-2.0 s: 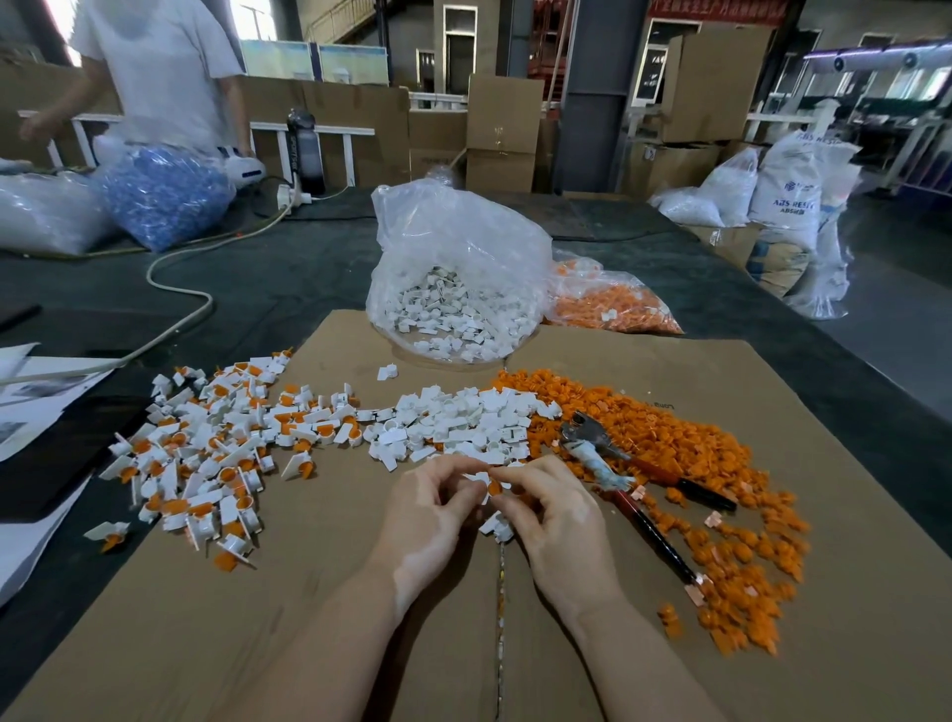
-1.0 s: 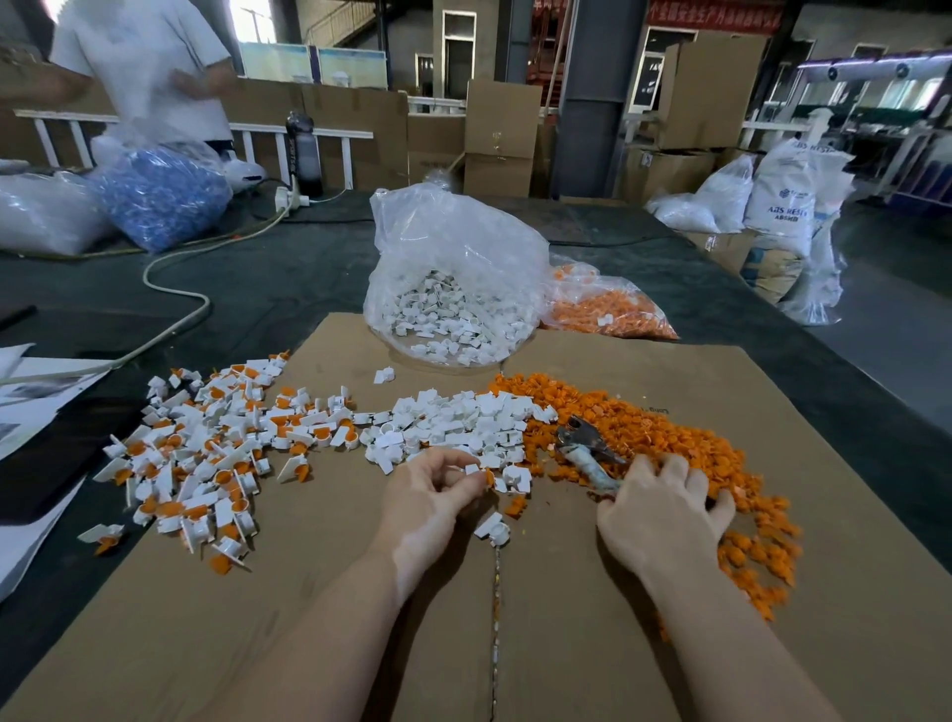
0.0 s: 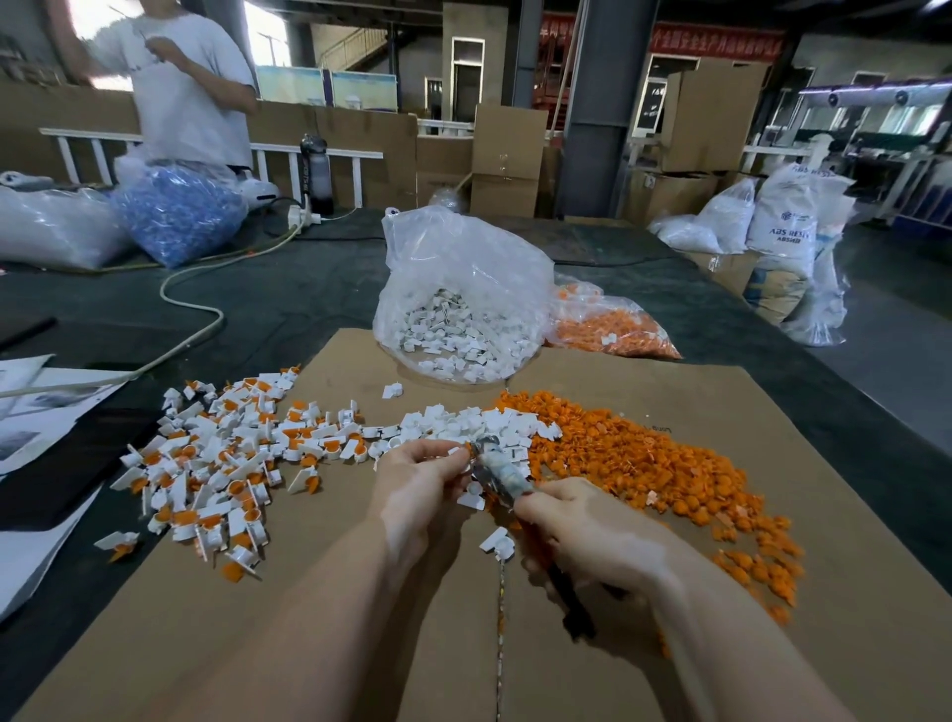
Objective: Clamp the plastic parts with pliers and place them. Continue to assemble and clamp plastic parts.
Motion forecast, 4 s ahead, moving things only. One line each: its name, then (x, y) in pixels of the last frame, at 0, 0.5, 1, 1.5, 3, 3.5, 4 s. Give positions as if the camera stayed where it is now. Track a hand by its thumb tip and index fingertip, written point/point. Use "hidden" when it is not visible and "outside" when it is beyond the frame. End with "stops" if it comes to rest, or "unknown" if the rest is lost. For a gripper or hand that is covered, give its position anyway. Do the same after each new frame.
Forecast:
pliers with red and black handles: (524, 503) (529, 502) (600, 492) (606, 499) stops
white plastic clip with orange insert: (467, 451) (471, 454) (483, 485) (487, 499) (327, 465) (314, 472) (314, 472)
left hand: (467, 455)/(468, 450) (476, 457)/(475, 452) (474, 476)/(490, 461) (475, 489)/(497, 471) (331, 462)/(339, 443) (437, 482)/(442, 477) (512, 529)/(494, 536)
right hand: (514, 502)/(517, 532) (502, 494)/(526, 521) (569, 491)/(613, 470) (496, 517)/(489, 503) (536, 507)/(525, 496) (520, 535)/(510, 515) (525, 502)/(523, 488)

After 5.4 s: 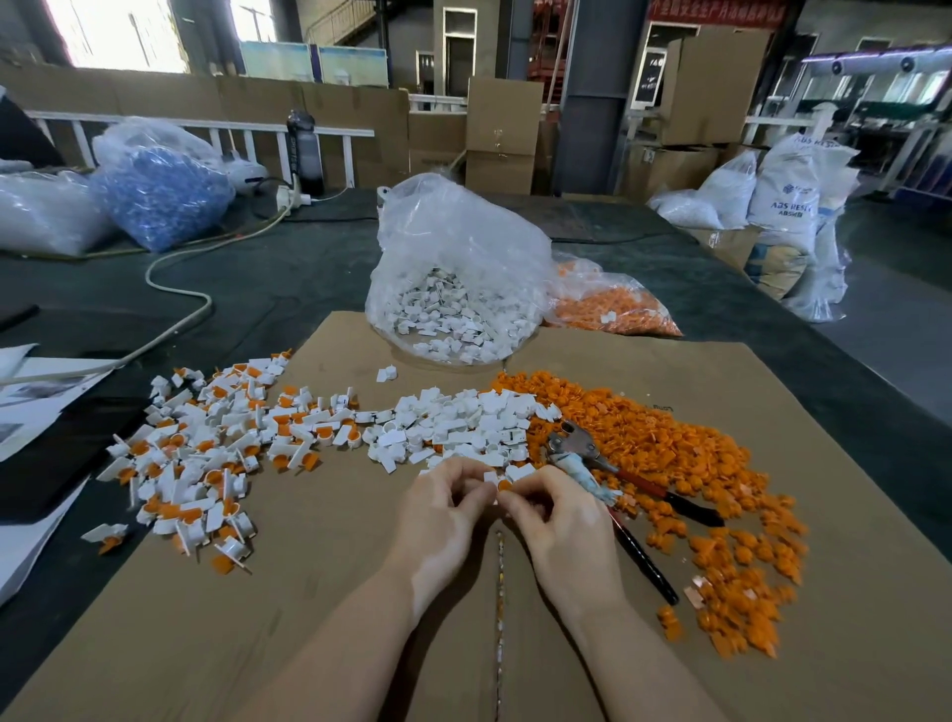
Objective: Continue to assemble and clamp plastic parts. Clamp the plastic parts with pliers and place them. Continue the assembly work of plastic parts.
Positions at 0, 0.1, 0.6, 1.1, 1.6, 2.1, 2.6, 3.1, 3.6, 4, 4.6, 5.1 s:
pliers with red and black handles: (607, 481) (607, 481) (607, 481) (607, 481) (598, 477) (578, 458) (529, 482) (529, 481) (602, 467) stops
white plastic clip with orange insert: (492, 482) (495, 482) (491, 486) (491, 482) (493, 478) (481, 453) (469, 436) (474, 439) (484, 467) (494, 484) (497, 492) (356, 453)
left hand: (490, 482)/(495, 479) (485, 479)/(494, 475) (487, 481)/(497, 476) (497, 484)/(496, 480) (499, 471)/(492, 471) (493, 449)/(488, 452) (471, 434)/(471, 438) (478, 439)/(479, 442) (476, 459)/(485, 443) (484, 469)/(502, 457) (514, 507)/(511, 471) (383, 444)/(388, 438)
right hand: (498, 492)/(506, 494) (494, 498)/(503, 476) (499, 496)/(487, 470) (498, 496)/(487, 471) (588, 482)/(638, 446) (566, 455)/(593, 474) (514, 472)/(532, 517) (501, 470)/(536, 517) (578, 466)/(620, 452) (509, 501)/(501, 479) (507, 503)/(512, 505) (572, 501)/(565, 478)

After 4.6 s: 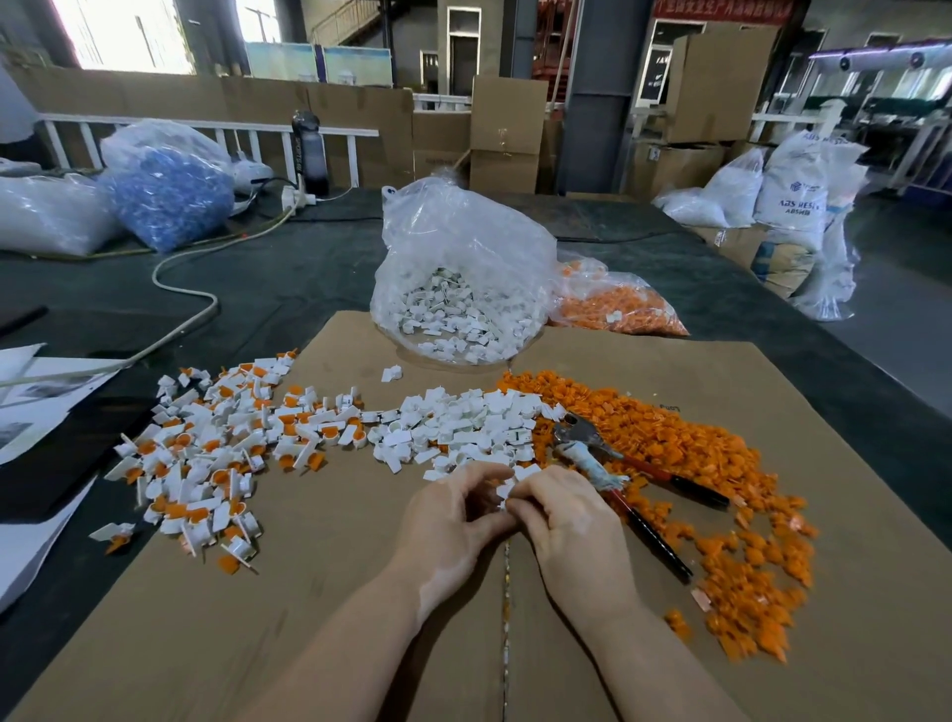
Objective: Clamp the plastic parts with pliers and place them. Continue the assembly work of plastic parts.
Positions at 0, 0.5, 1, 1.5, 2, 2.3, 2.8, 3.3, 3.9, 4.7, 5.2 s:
white plastic clip with orange insert: (503, 493) (362, 453) hidden hidden hidden hidden hidden hidden hidden hidden hidden
white plastic clip with orange insert: hidden hidden hidden hidden (480, 473) (485, 482) (497, 487) (501, 489) (509, 505) (500, 486) (503, 482)
left hand: (521, 508)/(517, 471) (389, 444)/(393, 438) (369, 445)/(371, 422) (510, 477)/(496, 456) (489, 471)/(493, 454) (496, 480)/(492, 478) (502, 486)/(501, 483) (506, 491)/(502, 480) (513, 506)/(516, 505) (504, 486)/(506, 479) (503, 480)/(502, 477)
right hand: (513, 504)/(519, 506) (578, 501)/(572, 479) (579, 510)/(574, 476) (560, 510)/(557, 492) (543, 506)/(531, 485) (524, 512)/(523, 508) (534, 487)/(526, 482) (519, 505)/(532, 517) (518, 511)/(535, 528) (508, 505)/(501, 479) (605, 484)/(637, 449)

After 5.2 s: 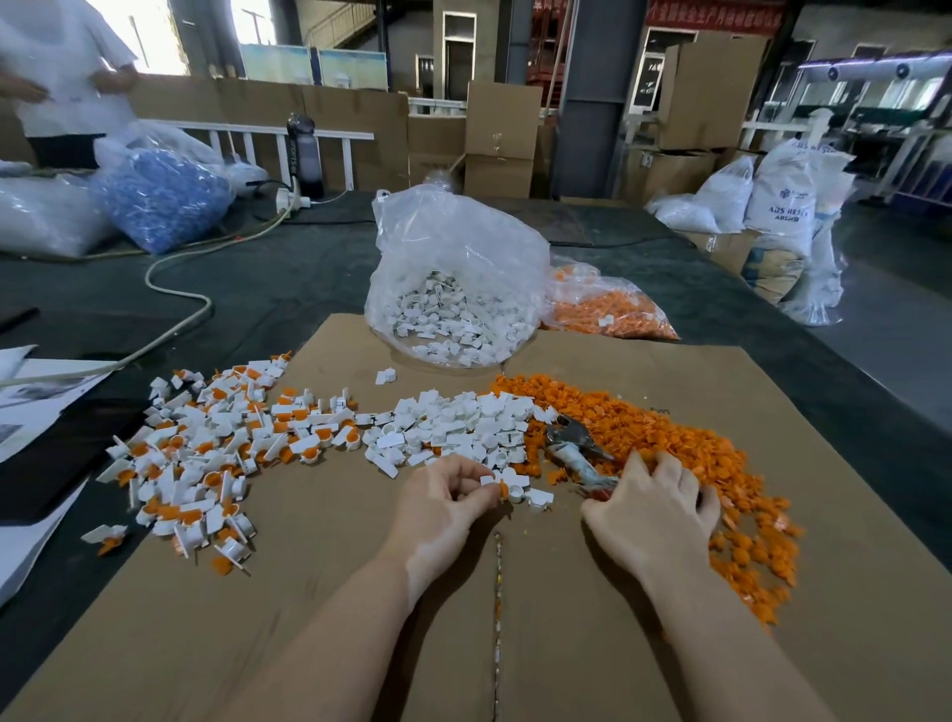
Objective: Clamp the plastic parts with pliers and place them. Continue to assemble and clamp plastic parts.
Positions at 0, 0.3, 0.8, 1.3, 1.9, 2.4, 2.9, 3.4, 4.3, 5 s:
pliers with red and black handles: (604, 472) (602, 471) (534, 488) (530, 491) (551, 494) (620, 471) stops
white plastic clip with orange insert: (495, 484) (494, 480) (469, 440) (470, 443) (479, 459) (493, 480) (497, 499) (423, 487) (356, 479) (356, 479)
left hand: (496, 481)/(494, 478) (497, 477)/(492, 473) (472, 440)/(471, 443) (470, 445)/(470, 443) (478, 454)/(482, 456) (481, 466)/(502, 455) (488, 476)/(501, 470) (410, 458)/(419, 451) (514, 483)/(508, 488) (505, 482)/(499, 494)
right hand: (596, 485)/(627, 451) (590, 472)/(630, 453) (521, 487)/(535, 530) (511, 483)/(523, 519) (525, 489)/(554, 494) (591, 478)/(639, 449) (528, 506)/(518, 492) (536, 499)/(531, 485) (525, 490)/(518, 471) (543, 495)/(531, 458)

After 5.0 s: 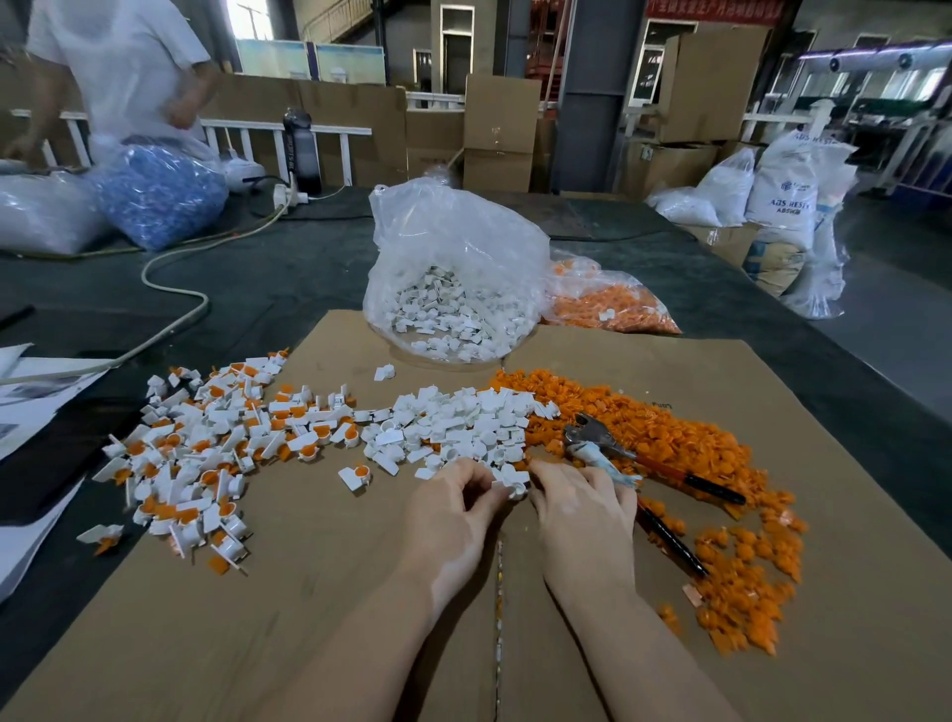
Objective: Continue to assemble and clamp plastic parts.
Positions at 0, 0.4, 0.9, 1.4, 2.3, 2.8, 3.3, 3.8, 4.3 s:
small white plastic part: (501, 482) (501, 487) (499, 482) (500, 484) (520, 490) stops
small orange plastic part: hidden hidden (527, 482) (518, 488) (534, 475) (537, 475) (531, 474) (533, 474) (544, 472)
left hand: (505, 479)/(500, 491) (510, 483)/(501, 494) (506, 479)/(502, 491) (504, 482)/(506, 487) (518, 492)/(533, 463) (524, 497)/(539, 459) (523, 499)/(527, 455) (522, 495)/(531, 453) (531, 509)/(548, 459)
right hand: (544, 492)/(532, 454) (555, 484)/(528, 453) (535, 484)/(526, 477) (516, 499)/(526, 512) (539, 475)/(530, 487) (537, 474)/(528, 490) (533, 478)/(535, 495) (540, 477)/(536, 493) (549, 473)/(533, 489)

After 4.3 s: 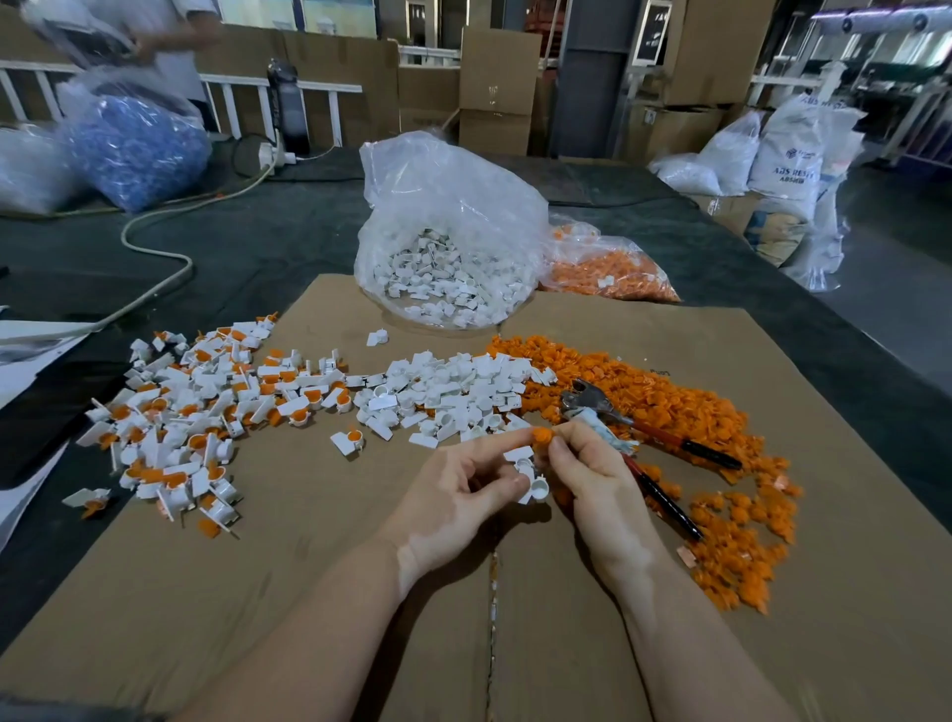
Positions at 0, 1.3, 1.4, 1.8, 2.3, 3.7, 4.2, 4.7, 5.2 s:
small white plastic part: (518, 456) (460, 433) (464, 433) (469, 436) (480, 446) (518, 460) (495, 449) (506, 462) (496, 450)
small orange plastic part: (541, 436) (499, 529) (498, 553) stops
small orange plastic part: hidden hidden hidden hidden hidden (536, 442) (527, 455) (516, 470) (510, 457)
left hand: (528, 473)/(546, 423) (466, 431)/(473, 406) (467, 432)/(475, 411) (473, 438)/(483, 424) (486, 443)/(495, 432) (520, 468)/(533, 430) (501, 450)/(506, 444) (509, 466)/(512, 472) (495, 449)/(503, 446)
right hand: (546, 438)/(530, 453) (504, 504)/(520, 522) (506, 532)/(519, 543) (553, 469)/(541, 464) (546, 447)/(532, 424) (545, 445)/(545, 444) (528, 458)/(531, 462) (516, 472)/(524, 484) (508, 466)/(501, 432)

